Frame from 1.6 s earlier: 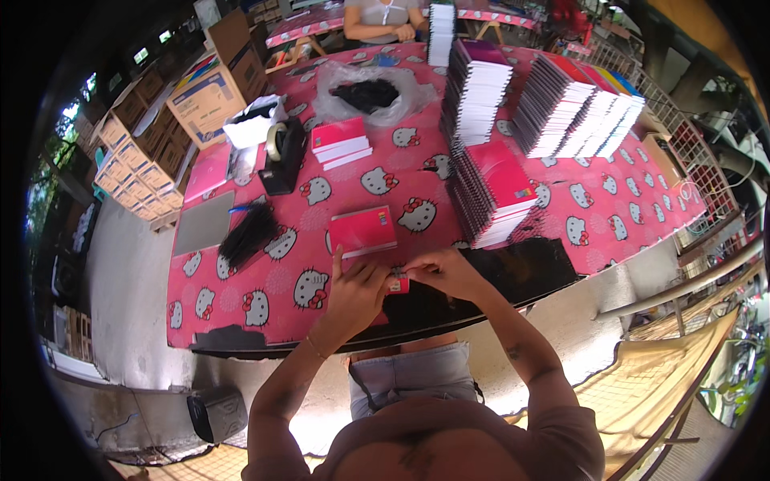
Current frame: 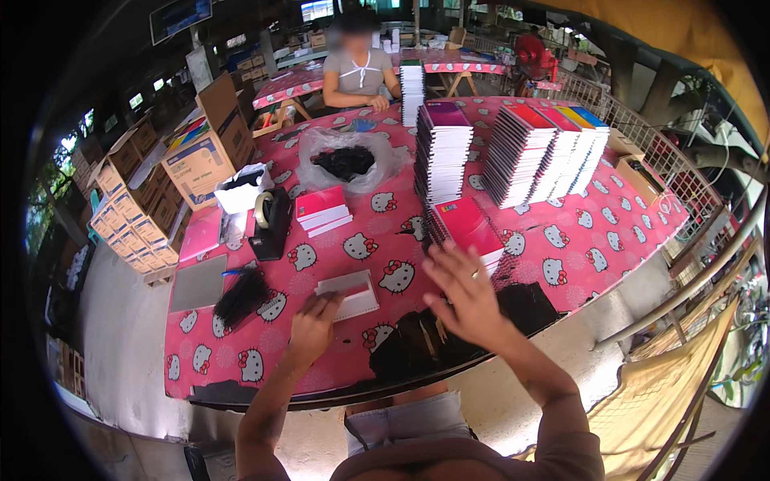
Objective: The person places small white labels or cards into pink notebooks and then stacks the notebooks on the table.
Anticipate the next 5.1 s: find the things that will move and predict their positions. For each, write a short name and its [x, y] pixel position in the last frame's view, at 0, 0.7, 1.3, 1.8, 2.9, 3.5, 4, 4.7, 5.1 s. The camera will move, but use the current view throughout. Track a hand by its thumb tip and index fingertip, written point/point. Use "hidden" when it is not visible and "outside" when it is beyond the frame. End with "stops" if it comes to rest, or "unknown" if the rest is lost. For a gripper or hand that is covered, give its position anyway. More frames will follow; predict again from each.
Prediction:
pink spiral notebook: [346, 296] [372, 337] [368, 338] [365, 339] [375, 336] [368, 336] [366, 333] [369, 338] [363, 339]
black spiral binding coil: hidden hidden [252, 310] [330, 348] [320, 320] [330, 333] [306, 339] [316, 338] [295, 336]
left hand: [335, 320]/[344, 300] [303, 319]/[295, 297] [265, 316]/[260, 310] [333, 346]/[327, 329] [320, 321]/[322, 311] [342, 347]/[350, 327] [312, 337]/[300, 332] [327, 339]/[320, 331] [337, 343]/[332, 331]
right hand: [425, 299]/[428, 259] [385, 337]/[381, 328] [380, 341]/[375, 331] [376, 341]/[370, 328] [384, 341]/[381, 329] [380, 347]/[380, 330] [376, 339]/[370, 327] [378, 341]/[373, 332] [377, 343]/[370, 333]

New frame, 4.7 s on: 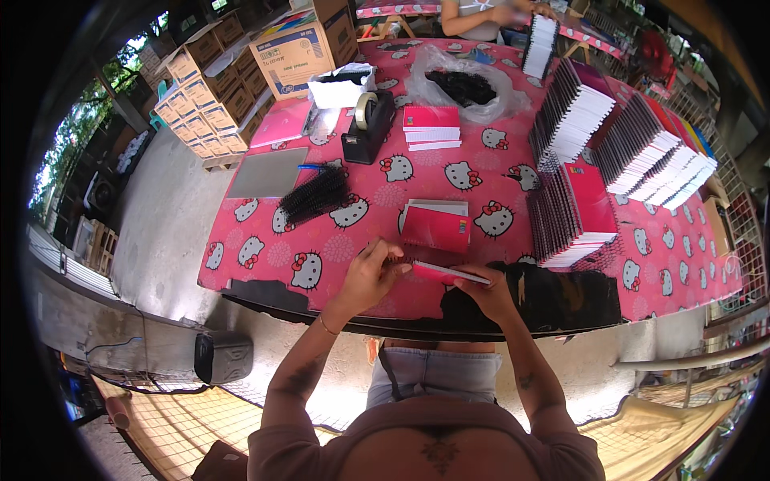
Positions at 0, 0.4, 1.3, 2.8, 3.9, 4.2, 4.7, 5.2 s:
pink spiral notebook: [449, 274] [444, 273] [454, 271] [456, 276] [592, 202] stops
black spiral binding coil: [395, 259] [372, 250] [438, 256] [455, 268] [572, 201] stops
left hand: [407, 263]/[402, 252] [415, 270]/[415, 256] [451, 306]/[442, 251] [459, 276]/[462, 265] [569, 218]/[580, 214] [568, 218]/[578, 213] [444, 252]/[448, 220] [435, 243]/[449, 223]
right hand: [456, 281]/[454, 269] [454, 282]/[450, 269] [458, 275]/[455, 260] [453, 284]/[453, 265] [595, 240]/[613, 208] [593, 241]/[609, 209] [559, 256]/[576, 232] [562, 216]/[578, 196]

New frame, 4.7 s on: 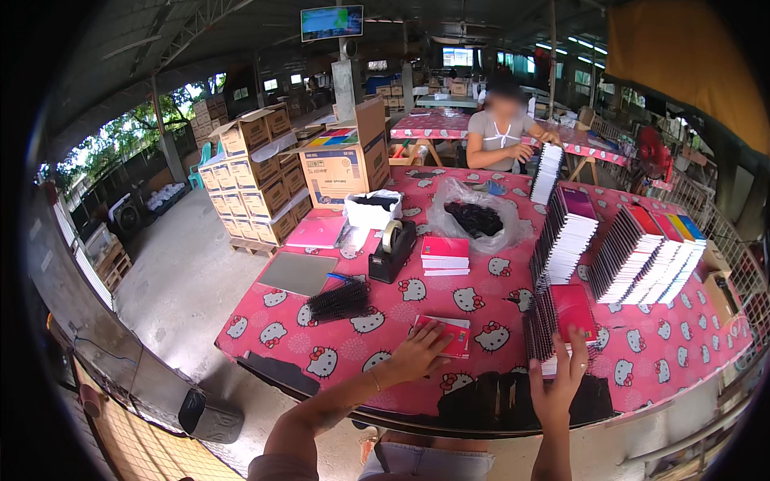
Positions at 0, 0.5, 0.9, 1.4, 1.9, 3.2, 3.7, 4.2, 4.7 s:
pink spiral notebook: [443, 339] [442, 339] [453, 381] [452, 379] [454, 381] [447, 381] [448, 383] [457, 384] [453, 390]
black spiral binding coil: hidden hidden hidden hidden [343, 303] [398, 357] [416, 361] [447, 369] [455, 380]
left hand: [446, 362]/[452, 335] [439, 355]/[453, 338] [454, 375]/[457, 366] [438, 386]/[448, 361] [357, 310]/[356, 302] [412, 372]/[413, 359] [434, 378]/[430, 349] [449, 400]/[440, 359] [452, 417]/[451, 376]
right hand: [541, 360]/[557, 339] [547, 328]/[561, 309] [466, 379]/[475, 363] [462, 381]/[478, 367] [457, 386]/[460, 376] [455, 388]/[453, 377] [456, 387]/[456, 376] [460, 385]/[460, 374] [452, 389]/[451, 377]

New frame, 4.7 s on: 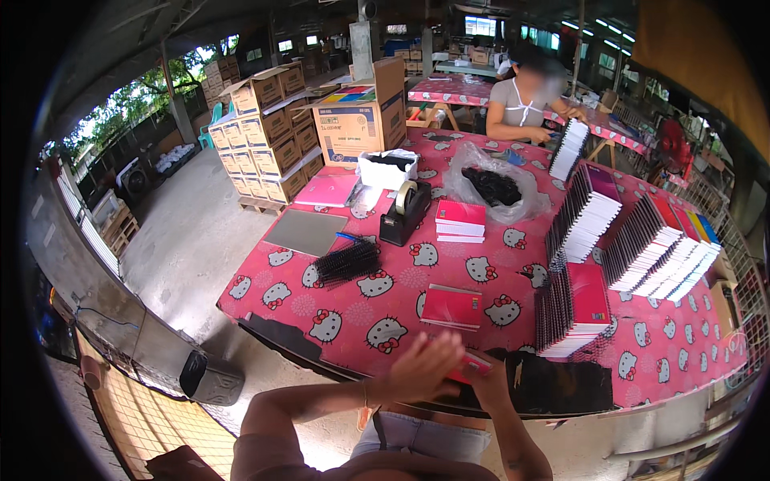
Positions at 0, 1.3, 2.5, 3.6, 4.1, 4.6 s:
pink spiral notebook: [461, 364] [450, 357] [447, 363] [628, 249] [596, 299] [592, 294]
black spiral binding coil: [463, 355] [453, 353] [456, 360] [615, 234] [580, 300] [574, 293]
left hand: [457, 393]/[459, 350] [457, 356]/[463, 340] [456, 367]/[460, 353] [609, 239]/[614, 220] [621, 288]/[604, 278] [590, 280]/[590, 259]
right hand: [459, 363]/[459, 350] [444, 363]/[448, 352] [469, 366]/[471, 359] outside outside/[557, 479] [577, 350]/[606, 321]

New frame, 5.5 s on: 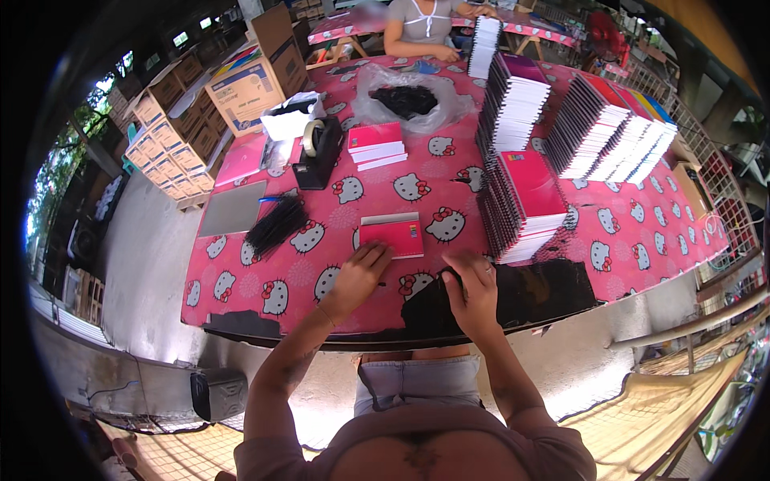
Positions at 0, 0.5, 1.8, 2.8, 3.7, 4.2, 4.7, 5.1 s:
pink spiral notebook: [392, 239] [394, 248] [406, 293] [398, 287] [405, 292] [413, 293] [414, 292] [410, 299]
black spiral binding coil: hidden hidden [305, 233] [354, 282] [369, 277] [393, 275] [398, 276] [405, 285]
left hand: [383, 273]/[391, 249] [367, 252]/[374, 236] [324, 236]/[321, 219] [368, 293]/[369, 279] [379, 290]/[377, 267] [413, 327]/[387, 282] [413, 331]/[394, 288] [416, 297]/[391, 249]
right hand: [448, 275]/[450, 257] [427, 277]/[429, 250] [421, 292]/[431, 276] [418, 292]/[414, 279] [419, 297]/[415, 284] [410, 298]/[409, 279] [414, 298]/[410, 279] [408, 300]/[405, 283]

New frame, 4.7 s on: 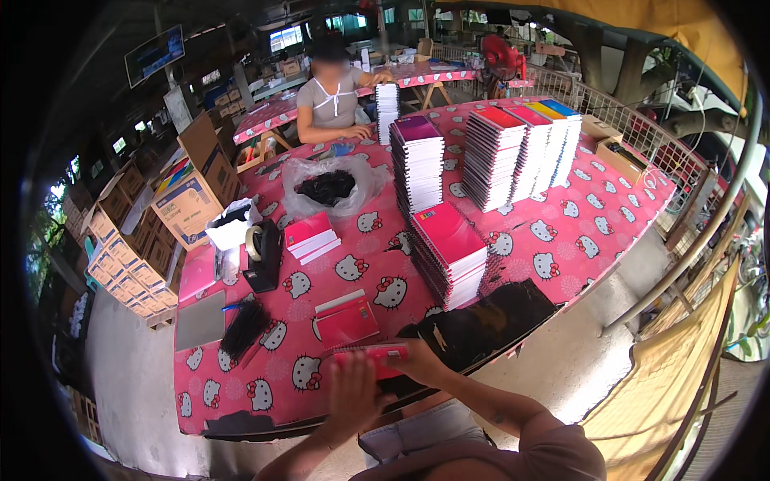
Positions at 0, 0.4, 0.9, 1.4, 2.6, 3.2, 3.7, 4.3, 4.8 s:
pink spiral notebook: [375, 360] [373, 366] [382, 354] [384, 358] [386, 362] [391, 366] [392, 366] [392, 362] [447, 231]
black spiral binding coil: [361, 350] [369, 356] [380, 350] [372, 355] [387, 356] [392, 360] [393, 357] [392, 351] [427, 240]
left hand: [391, 393]/[360, 361] [383, 363]/[347, 328] [402, 364]/[372, 328] [402, 367]/[384, 341] [390, 364]/[387, 352] [395, 364]/[392, 354] [399, 365]/[395, 353] [386, 362]/[389, 348] [429, 254]/[442, 244]
right hand: [381, 365]/[373, 350] [377, 368]/[370, 354] [388, 360]/[377, 345] [388, 363]/[380, 348] [407, 356]/[404, 350] [416, 360]/[412, 356] [407, 355]/[414, 349] [409, 358]/[405, 339] [486, 251]/[485, 233]

